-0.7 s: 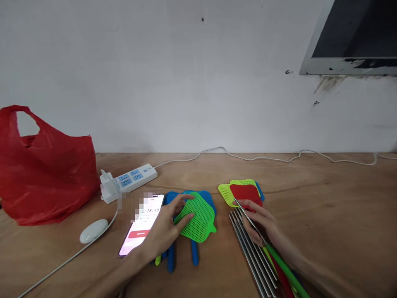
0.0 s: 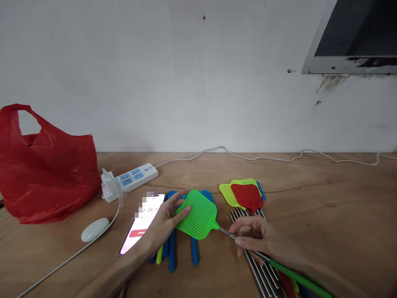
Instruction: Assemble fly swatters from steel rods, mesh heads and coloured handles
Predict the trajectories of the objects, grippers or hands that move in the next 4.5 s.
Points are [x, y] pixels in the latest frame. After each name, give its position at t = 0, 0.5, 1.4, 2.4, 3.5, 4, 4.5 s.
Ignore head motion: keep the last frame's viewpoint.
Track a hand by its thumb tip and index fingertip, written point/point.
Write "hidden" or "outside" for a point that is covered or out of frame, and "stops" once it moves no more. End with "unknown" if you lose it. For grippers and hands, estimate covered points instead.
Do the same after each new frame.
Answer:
green mesh swatter head: [197, 214] [196, 215] [201, 217] [216, 200] [245, 190] [249, 194] [250, 216]
steel rod with green handle: [269, 261] [269, 262] [269, 262] [270, 256] [213, 237] [207, 228] [204, 226]
left hand: [192, 204]/[192, 191] [193, 206]/[193, 189] [196, 218]/[195, 191] [190, 202]/[195, 199] [217, 255]/[210, 252] [206, 238]/[205, 237] [198, 231]/[203, 229]
right hand: [233, 239]/[231, 236] [231, 243]/[238, 239] [231, 238]/[240, 237] [237, 217]/[237, 221] [241, 230]/[230, 202] [256, 224]/[244, 218] [244, 222]/[233, 217]

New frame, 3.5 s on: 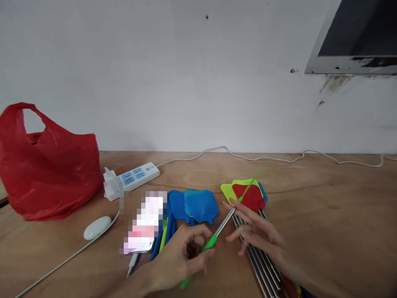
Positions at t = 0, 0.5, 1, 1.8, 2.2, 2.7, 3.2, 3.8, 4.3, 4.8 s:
green mesh swatter head: [247, 190] [251, 194] [252, 217] [263, 222] [269, 219] [269, 228] [276, 222] [273, 231] [270, 229] [266, 232]
steel rod with green handle: [215, 238] [209, 228] [206, 226] [206, 245] [200, 245] [203, 253] [198, 254] [191, 248] [183, 244] [200, 248]
left hand: [219, 255]/[212, 253] [208, 238]/[207, 238] [200, 231]/[205, 229] [207, 251]/[201, 257] [200, 252]/[194, 259] [204, 259]/[199, 263] [198, 258]/[189, 267] [192, 254]/[181, 263] [183, 250]/[171, 260] [200, 252]/[191, 261]
right hand: [243, 231]/[232, 203] [259, 225]/[247, 219] [246, 223]/[235, 218] [240, 236]/[234, 241] [254, 236]/[241, 241] [238, 244]/[233, 248] unknown

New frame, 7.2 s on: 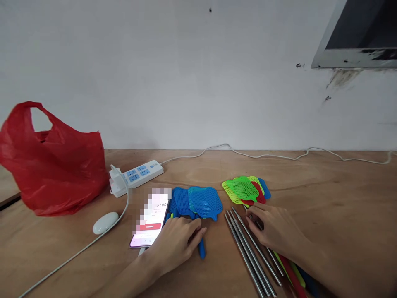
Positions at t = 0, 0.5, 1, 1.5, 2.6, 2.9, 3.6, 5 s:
steel rod: [264, 255] [251, 248] [256, 245] [256, 246] [253, 235] [253, 234] [252, 231] [254, 219]
blue swatter handle: [201, 243] [201, 243] [201, 243] [201, 243] [201, 243] [201, 243] [201, 243] [201, 255]
bunch of steel rods: [247, 252] [239, 253] [222, 258] [222, 259] [236, 255] [237, 255] [236, 249] [233, 243]
left hand: [202, 229]/[194, 240] [204, 232]/[196, 243] [211, 257]/[218, 249] [210, 262]/[208, 261] [221, 284]/[233, 245] [224, 292]/[237, 250] outside/[247, 255] [206, 241]/[194, 245]
right hand: [250, 216]/[249, 220] [243, 227]/[243, 233] [243, 227]/[251, 232] [248, 227]/[257, 237] [244, 218]/[253, 230] [244, 217]/[253, 229] [244, 215]/[253, 227] [248, 206]/[252, 216]

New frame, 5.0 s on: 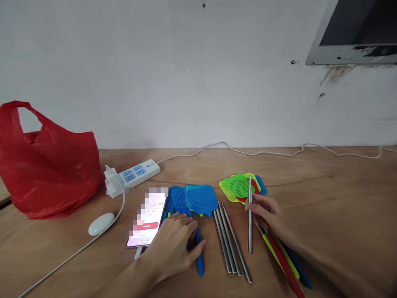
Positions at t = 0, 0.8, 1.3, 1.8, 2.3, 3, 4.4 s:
steel rod: [250, 215] [245, 202] [248, 204] [239, 219] [265, 207] [261, 214] [250, 247]
blue swatter handle: [198, 252] [206, 237] [202, 234] [207, 239] [286, 257] [289, 262] [306, 277]
blue mesh swatter head: [201, 199] [201, 199] [201, 199] [201, 199] [200, 199] [201, 215] [203, 213]
left hand: [203, 239]/[192, 243] [204, 245]/[204, 244] [204, 235]/[204, 237] [210, 241]/[211, 240] [207, 230]/[209, 209] [203, 226]/[200, 208] [210, 230]/[199, 205]
right hand: [244, 203]/[248, 212] [255, 191]/[253, 196] [256, 194]/[254, 200] [241, 215]/[236, 217] [257, 190]/[259, 209] [254, 192]/[249, 211] [235, 246]/[229, 254]

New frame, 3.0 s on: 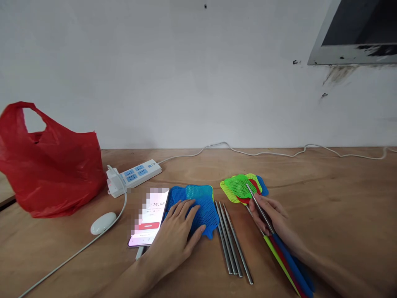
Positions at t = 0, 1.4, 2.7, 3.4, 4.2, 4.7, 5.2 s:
steel rod: [263, 215] [251, 248] [255, 249] [261, 238] [226, 217] [218, 213] [223, 224]
blue swatter handle: [291, 264] [308, 280] [301, 282] [305, 273] [199, 233] [193, 227] [200, 234]
blue mesh swatter head: [202, 215] [204, 214] [205, 219] [211, 196] [271, 195] [257, 193] [265, 207]
left hand: [204, 227]/[201, 208] [211, 231]/[200, 206] [196, 217]/[193, 197] [192, 208]/[186, 189] [209, 232]/[209, 238] [206, 223]/[202, 235] [207, 233]/[205, 235]
right hand: [255, 193]/[250, 212] [236, 247]/[230, 255] [232, 241]/[232, 258] [238, 219]/[237, 233] [250, 219]/[244, 207] unknown

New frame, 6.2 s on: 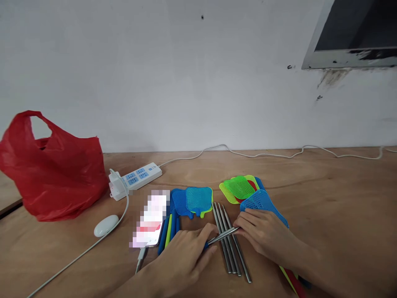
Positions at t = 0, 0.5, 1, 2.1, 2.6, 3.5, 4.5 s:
blue mesh swatter head: [263, 209] [259, 214] [261, 219] [262, 218] [269, 222] stops
left hand: [214, 248]/[216, 244] [218, 265]/[207, 274] [221, 261]/[209, 261] [209, 259]/[203, 265] [203, 270]/[206, 266] [203, 271]/[199, 276] [202, 267]/[202, 273]
right hand: [236, 226]/[236, 232] [232, 232]/[234, 237] [236, 234]/[238, 243] [232, 237]/[233, 240] [232, 243]/[239, 244] [233, 240]/[242, 249] [230, 236]/[238, 243]

